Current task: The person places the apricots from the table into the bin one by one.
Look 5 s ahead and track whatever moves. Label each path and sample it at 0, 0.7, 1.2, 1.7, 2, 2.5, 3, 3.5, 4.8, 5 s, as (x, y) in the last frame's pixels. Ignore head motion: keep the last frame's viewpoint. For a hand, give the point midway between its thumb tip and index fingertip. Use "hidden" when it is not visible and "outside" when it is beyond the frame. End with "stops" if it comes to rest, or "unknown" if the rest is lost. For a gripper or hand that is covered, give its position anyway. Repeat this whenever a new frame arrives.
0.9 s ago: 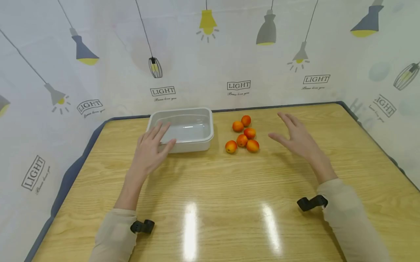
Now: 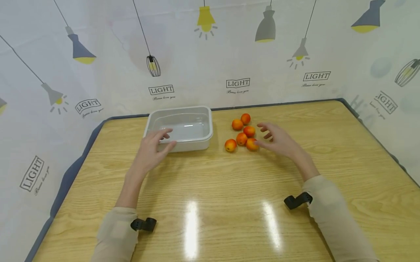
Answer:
red-orange apricot: (252, 144) (252, 144) (250, 143) (249, 135) (243, 132) (230, 128) (217, 122) (207, 121) (181, 137) (181, 137)
right hand: (254, 134) (249, 142) (248, 142) (246, 135) (241, 132) (230, 128) (217, 123) (209, 122) stops

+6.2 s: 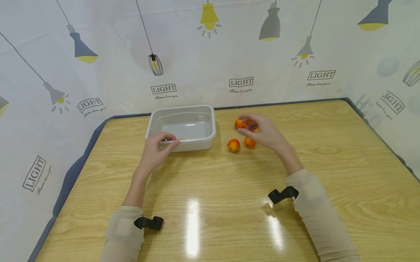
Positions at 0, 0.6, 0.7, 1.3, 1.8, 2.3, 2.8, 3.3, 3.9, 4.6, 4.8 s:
red-orange apricot: (250, 143) (250, 143) (250, 143) (248, 140) (246, 133) (237, 125) (225, 121) (211, 122) (205, 127) (186, 131) (186, 131)
right hand: (237, 126) (245, 133) (245, 134) (245, 140) (243, 133) (235, 125) (223, 121) (212, 123) (206, 126) (213, 126) (214, 126)

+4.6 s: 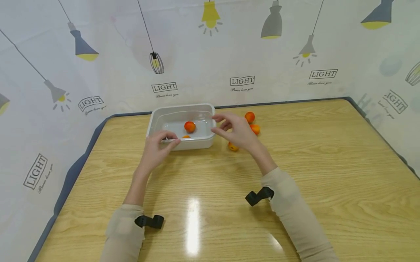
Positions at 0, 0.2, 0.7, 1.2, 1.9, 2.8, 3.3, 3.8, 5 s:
red-orange apricot: (233, 147) (233, 147) (233, 147) (233, 147) (234, 144) (230, 130) (221, 122) (210, 121) (201, 136)
right hand: (214, 125) (215, 125) (223, 128) (229, 135) (231, 142) (228, 129) (220, 122) (211, 121) (212, 122)

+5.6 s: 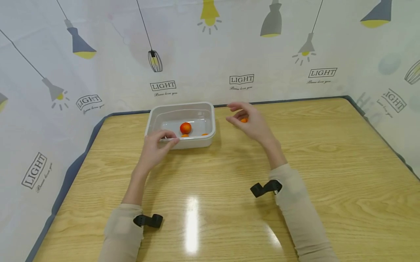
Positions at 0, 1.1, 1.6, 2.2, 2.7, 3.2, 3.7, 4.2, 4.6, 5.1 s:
red-orange apricot: (254, 128) (254, 128) (254, 128) (252, 129) (250, 122) (241, 115) (224, 114) (207, 121) (198, 125) (198, 125)
right hand: (227, 114) (250, 116) (251, 123) (250, 128) (248, 121) (241, 115) (225, 116) (210, 123) (207, 124) (210, 119)

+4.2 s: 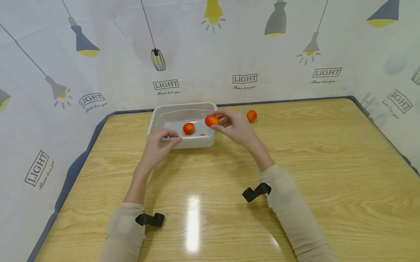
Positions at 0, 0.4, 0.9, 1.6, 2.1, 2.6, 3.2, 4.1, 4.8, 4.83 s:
red-orange apricot: (212, 121) (204, 125) stops
red-orange apricot: (243, 121) (243, 121) (243, 121) (243, 121) (243, 121) (243, 121) (243, 122) (241, 120) (226, 112) (225, 112)
right hand: (213, 122) (210, 123) (213, 118) (228, 109) (239, 111) (240, 117) (239, 122) (239, 120) (225, 113) (224, 113)

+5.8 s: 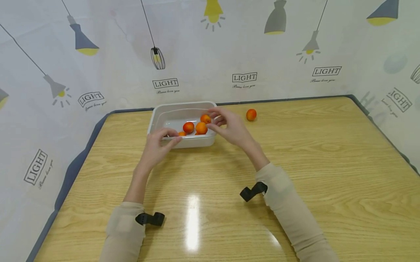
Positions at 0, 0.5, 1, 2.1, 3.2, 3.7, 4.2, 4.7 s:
red-orange apricot: (251, 115) (251, 115) (251, 115) (251, 115) (251, 114) (244, 107) (234, 104) (217, 111)
right hand: (208, 120) (215, 114) (229, 104) (247, 109) (248, 113) (241, 106) (232, 105) (217, 111)

